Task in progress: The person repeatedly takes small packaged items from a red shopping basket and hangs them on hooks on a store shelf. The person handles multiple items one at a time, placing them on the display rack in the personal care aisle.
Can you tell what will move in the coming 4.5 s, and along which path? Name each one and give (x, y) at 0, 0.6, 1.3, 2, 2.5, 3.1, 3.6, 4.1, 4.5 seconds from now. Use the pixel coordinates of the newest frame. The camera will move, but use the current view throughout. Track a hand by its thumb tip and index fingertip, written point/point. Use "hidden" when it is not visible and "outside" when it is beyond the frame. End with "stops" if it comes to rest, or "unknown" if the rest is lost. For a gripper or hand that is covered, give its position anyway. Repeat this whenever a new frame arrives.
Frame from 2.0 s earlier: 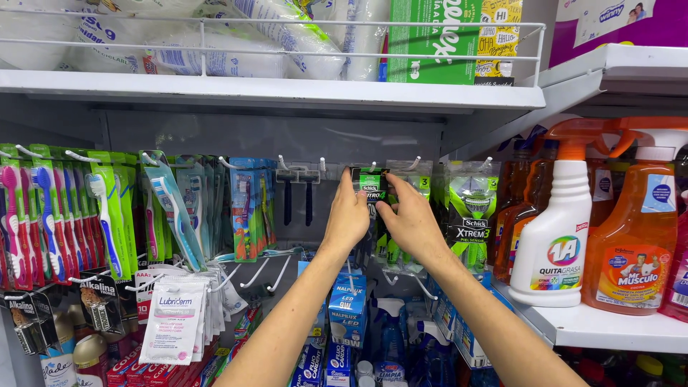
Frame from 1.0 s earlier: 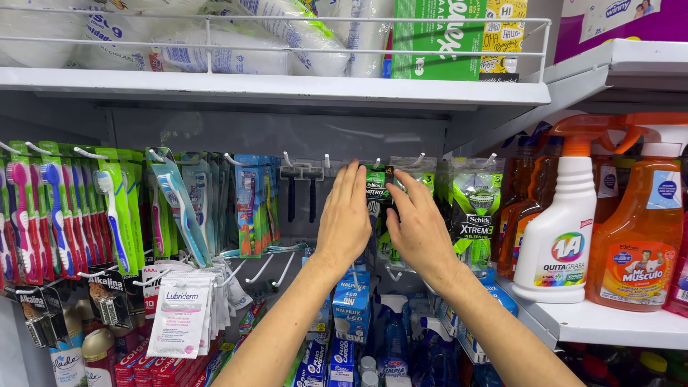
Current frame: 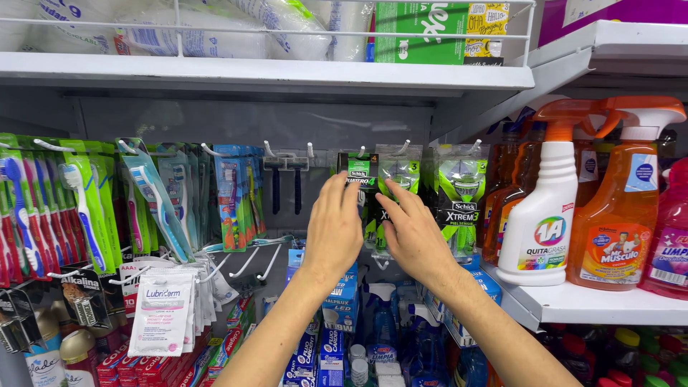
left hand: (349, 211)/(357, 183) (358, 227)/(342, 194) (369, 257)/(370, 233) (296, 323)/(293, 293) outside outside outside outside outside
right hand: (389, 223)/(378, 196) (395, 241)/(379, 220) (401, 278)/(384, 258) (315, 324)/(298, 306) outside outside outside outside outside

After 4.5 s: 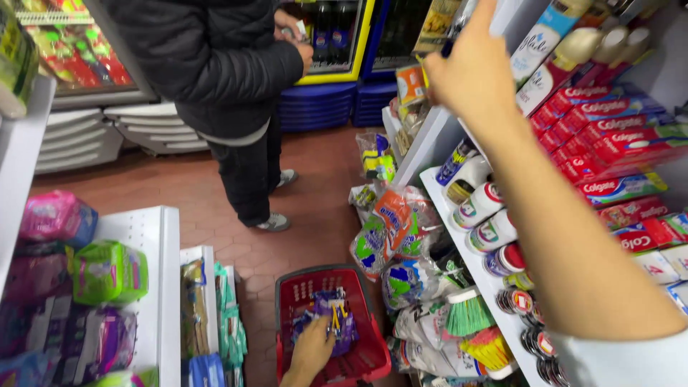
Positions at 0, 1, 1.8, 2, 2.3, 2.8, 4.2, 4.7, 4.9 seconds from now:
twin pack of blue disposable razors: hidden hidden (318, 349) (318, 349) (318, 349) (318, 349) (323, 341) (332, 329) (335, 324)
left hand: (331, 332)/(330, 318) (313, 343)/(313, 335) (309, 362)/(309, 348) (312, 366)/(311, 353) (316, 375)/(312, 364) (317, 375)/(315, 371) (311, 351)/(310, 350) (328, 323)/(328, 322) (330, 323)/(333, 317)
right hand: (442, 69)/(479, 18) (407, 76)/(415, 56) (347, 347)/(347, 341) (341, 353)/(343, 349) (335, 363)/(334, 356) (323, 355)/(318, 348) (328, 334)/(331, 337) (334, 325)/(333, 328) (336, 319)/(335, 325)

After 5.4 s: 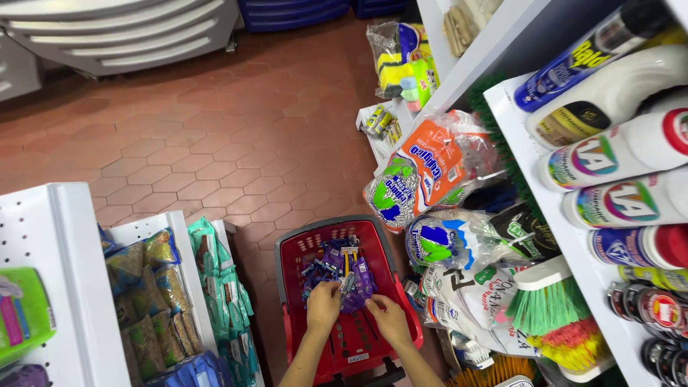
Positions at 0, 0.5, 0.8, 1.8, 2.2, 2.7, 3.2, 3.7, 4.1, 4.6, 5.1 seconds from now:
twin pack of blue disposable razors: (346, 286) (354, 267) (383, 286) (601, 321) outside hidden hidden hidden hidden hidden hidden
left hand: (337, 291)/(342, 285) (353, 283)/(356, 284) (377, 275)/(378, 276) (621, 325)/(615, 312) outside unknown
right hand: (367, 300)/(368, 296) (373, 293)/(372, 273) (395, 284)/(387, 280) outside/(658, 334) unknown

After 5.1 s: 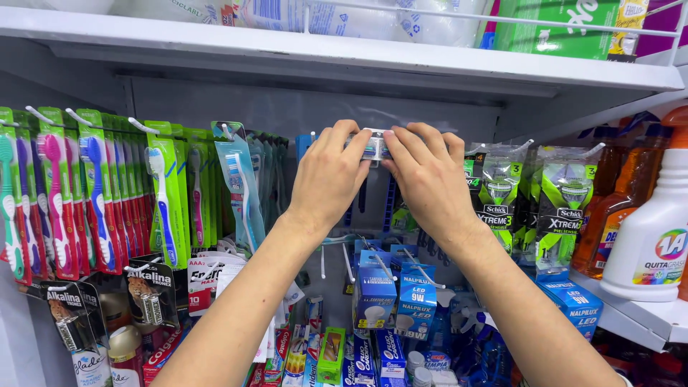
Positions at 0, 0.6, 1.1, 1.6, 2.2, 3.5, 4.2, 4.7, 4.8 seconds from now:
twin pack of blue disposable razors: (374, 167) (369, 178) (372, 180) (361, 181) (363, 178) (352, 185) stops
left hand: (362, 160)/(367, 135) (358, 175)/(365, 156) (353, 180)/(367, 159) (351, 186)/(361, 165) (357, 183)/(359, 166) (361, 203)/(364, 189) (353, 252)/(364, 234) (338, 256)/(344, 239) (330, 264)/(338, 246)
right hand: (384, 159)/(388, 134) (386, 179)/(381, 162) (388, 192)/(373, 169) (372, 194)/(363, 173) (371, 194)/(364, 178) (372, 225)/(370, 210) (378, 250)/(372, 245) (364, 270)/(356, 257) (363, 278)/(352, 265)

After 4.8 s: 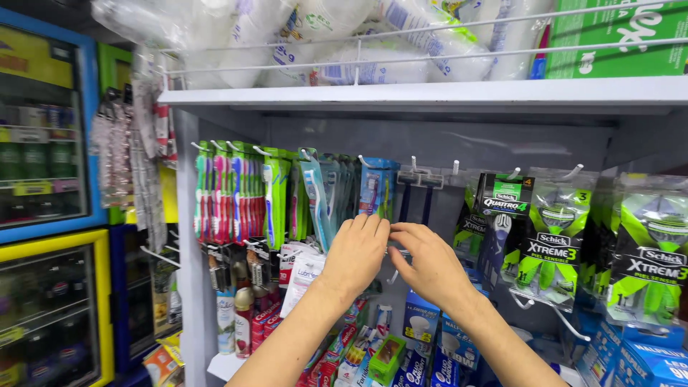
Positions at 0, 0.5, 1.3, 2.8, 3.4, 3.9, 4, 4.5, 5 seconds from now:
left hand: (376, 240)/(383, 227) (346, 274)/(355, 251) (316, 342)/(326, 306) outside outside outside outside outside outside
right hand: (391, 248)/(387, 239) (391, 268)/(382, 251) (366, 329)/(365, 307) outside outside outside outside outside outside

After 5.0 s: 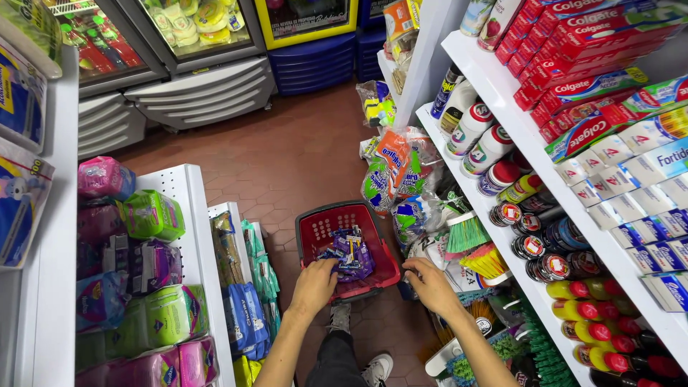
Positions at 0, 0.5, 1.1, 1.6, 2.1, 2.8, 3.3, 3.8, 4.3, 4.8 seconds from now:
left hand: (334, 274)/(337, 263) (323, 274)/(325, 266) (312, 288)/(314, 283) (315, 283)/(317, 284) (316, 274)/(318, 274) (322, 276)/(323, 271) (330, 275)/(330, 270) (332, 278)/(329, 278) (336, 277)/(331, 275) (336, 266)/(329, 264)
right hand: (409, 271)/(402, 265) (400, 265)/(394, 260) (385, 278)/(379, 273) (381, 286)/(375, 283) (372, 273)/(369, 271) (363, 264)/(361, 263) (358, 263)/(359, 264) (351, 265)/(353, 264) (349, 266)/(350, 263) (339, 264)/(339, 260)

